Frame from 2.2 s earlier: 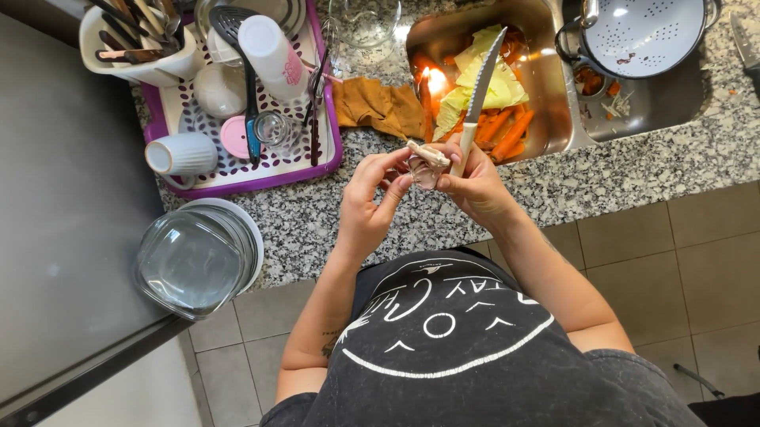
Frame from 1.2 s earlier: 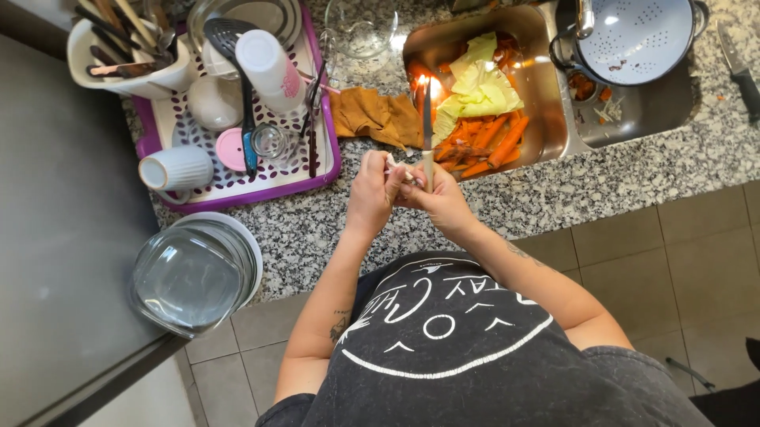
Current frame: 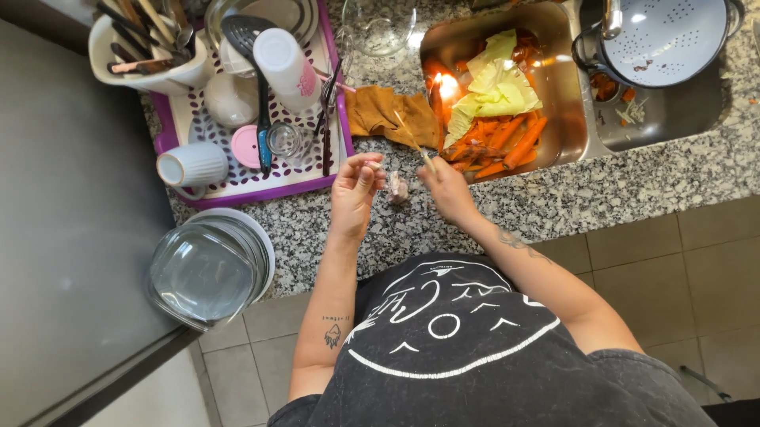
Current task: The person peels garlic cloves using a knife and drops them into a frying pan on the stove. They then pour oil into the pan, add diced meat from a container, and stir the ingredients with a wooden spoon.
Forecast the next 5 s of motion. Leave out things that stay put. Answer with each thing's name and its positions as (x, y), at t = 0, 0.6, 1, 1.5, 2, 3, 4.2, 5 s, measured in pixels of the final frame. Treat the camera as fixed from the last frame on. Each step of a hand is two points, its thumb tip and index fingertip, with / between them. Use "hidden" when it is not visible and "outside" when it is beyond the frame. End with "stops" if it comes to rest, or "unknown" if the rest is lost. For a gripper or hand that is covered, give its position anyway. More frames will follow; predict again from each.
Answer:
cream-handled knife: (419, 147) (659, 141) outside outside outside outside outside outside
garlic clove: (372, 166) (626, 139) outside outside outside outside outside outside
left hand: (368, 165)/(372, 157) (619, 136)/(617, 129) outside outside outside outside outside outside
right hand: (413, 178)/(427, 181) (663, 162)/(641, 159) outside outside outside outside outside outside

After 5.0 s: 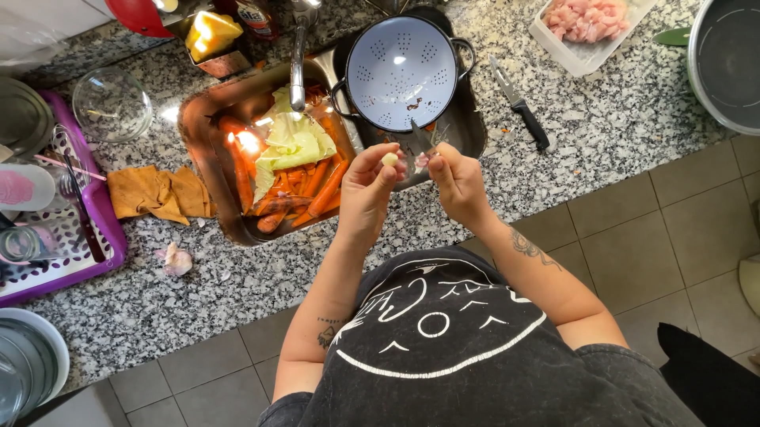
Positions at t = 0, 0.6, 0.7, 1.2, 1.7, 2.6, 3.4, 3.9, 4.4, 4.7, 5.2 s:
cream-handled knife: (426, 142) (431, 138) (431, 136) (530, 137) outside outside outside outside (636, 163) (598, 133) (605, 138)
garlic clove: (389, 159) (379, 161) (379, 160) (479, 153) (739, 175) hidden outside stops
white cabinet door: hidden hidden hidden hidden hidden hidden hidden (395, 203) (395, 203) (395, 203) (417, 215)
left hand: (393, 168)/(392, 148) (373, 166)/(385, 148) (373, 165)/(388, 148) (532, 147)/(547, 140) outside outside outside outside outside (642, 301)/(646, 299) (471, 309)/(479, 330)
right hand: (436, 158)/(436, 181) (420, 151)/(435, 157) (424, 150)/(437, 151) (540, 146)/(544, 125) outside outside outside outside (694, 170)/(681, 169) (638, 149)/(627, 141) (450, 276)/(447, 258)

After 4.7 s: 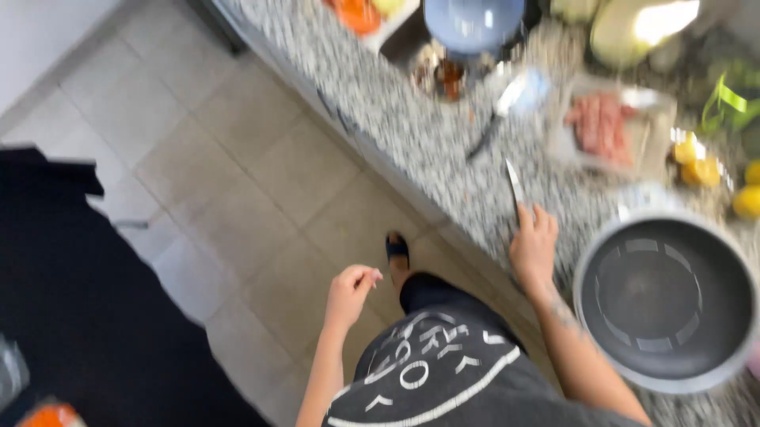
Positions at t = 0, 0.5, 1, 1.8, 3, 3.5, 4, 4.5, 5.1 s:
cream-handled knife: (518, 196) (511, 216) stops
white cabinet door: (386, 176) (383, 188) (380, 203) (403, 282) (399, 189) hidden hidden hidden hidden
clear plastic oil bottle: hidden hidden hidden hidden (358, 221) outside outside outside outside
yellow bottle cap: hidden hidden hidden hidden (347, 190) outside outside outside outside
left hand: (376, 269)/(379, 278) (303, 110)/(287, 133) (263, 90)/(254, 95) (398, 160)/(390, 156) (340, 206)/(354, 193) outside outside outside outside
right hand: (519, 228)/(520, 204) (332, 150)/(349, 154) (295, 148)/(320, 151) (340, 307)/(354, 321) (330, 224)/(379, 217) outside outside outside outside

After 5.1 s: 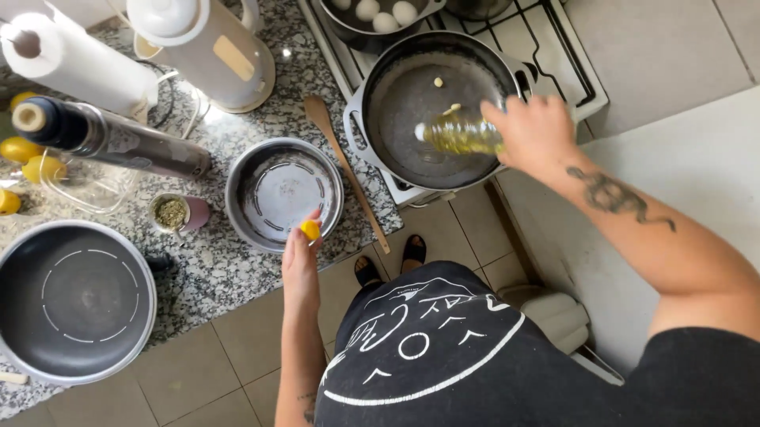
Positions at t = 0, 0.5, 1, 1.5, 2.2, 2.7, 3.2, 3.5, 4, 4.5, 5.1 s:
clear plastic oil bottle: (473, 134) (494, 70) (559, 95) (474, 82) (509, 67) (486, 67) (554, 83) (539, 91) (505, 61) (547, 113) (508, 153)
yellow bottle cap: (310, 230) (293, 265) (302, 265) (298, 279) (298, 283) (298, 283) (304, 282) (308, 284) (303, 290) (311, 285) (349, 236)
left hand: (296, 227)/(318, 213) (279, 263)/(306, 253) (288, 264)/(315, 260) (284, 278)/(310, 272) (284, 282)/(311, 277) (285, 282)/(312, 278) (289, 280)/(314, 271) (292, 282)/(317, 273) (288, 289)/(314, 278) (299, 281)/(323, 277) (351, 241)/(354, 224)
right hand: (508, 154)/(490, 103) (539, 87)/(507, 39) (582, 115)/(573, 82) (505, 106)/(492, 62) (537, 89)/(531, 45) (454, 30)/(457, 49) (581, 112)/(568, 60) (568, 122)/(564, 73) (569, 116)/(561, 64) (565, 147)/(570, 88) (479, 187)/(516, 147)

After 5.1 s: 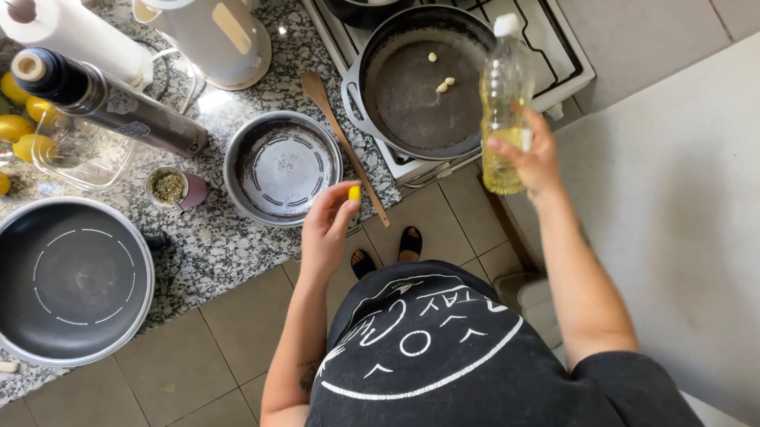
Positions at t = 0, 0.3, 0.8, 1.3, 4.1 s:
clear plastic oil bottle: (507, 109) (470, 174) (446, 187) (365, 132) (193, 95)
yellow bottle cap: (354, 193) (431, 135) (405, 159) (342, 58) (146, 62)
left hand: (356, 197)/(358, 182) (437, 145)/(432, 122) (412, 170)/(404, 155) (247, 238)/(260, 225) outside
right hand: (480, 142)/(514, 105) (455, 214)/(483, 163) (450, 217)/(462, 165) (377, 188)/(364, 122) (377, 205)/(383, 199)

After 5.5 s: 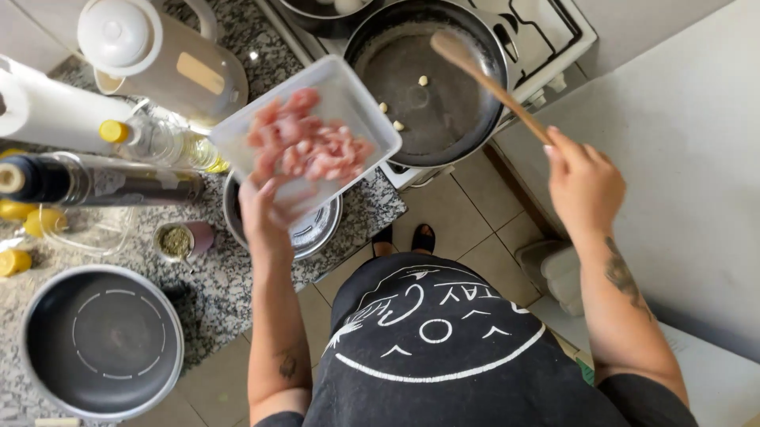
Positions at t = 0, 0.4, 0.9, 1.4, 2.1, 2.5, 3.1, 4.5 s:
translucent plastic meat container: (306, 140) (377, 99) (387, 74) (400, 58) (426, 56) (447, 68) (441, 55) (280, 102)
diced raw meat: (306, 142) (374, 96) (409, 86) (424, 81) (443, 84) (445, 115) (445, 109) (423, 93)
wooden spoon: (499, 93) (428, 151) (449, 138) (479, 130) (467, 144) (489, 118) (475, 136) (449, 138)
left hand: (279, 175)/(281, 139) (359, 103)/(341, 110) (394, 81)/(359, 86) (409, 86)/(375, 62) (422, 90)/(397, 52) (442, 103)/(414, 60) (422, 99)/(405, 55) (285, 142)/(235, 120)
right hand: (552, 148)/(549, 131) (498, 200)/(489, 181) (507, 194)/(493, 175) (531, 196)/(520, 174) (520, 197)/(508, 178) (527, 176)/(523, 153) (523, 185)/(514, 167) (506, 170)/(498, 159)

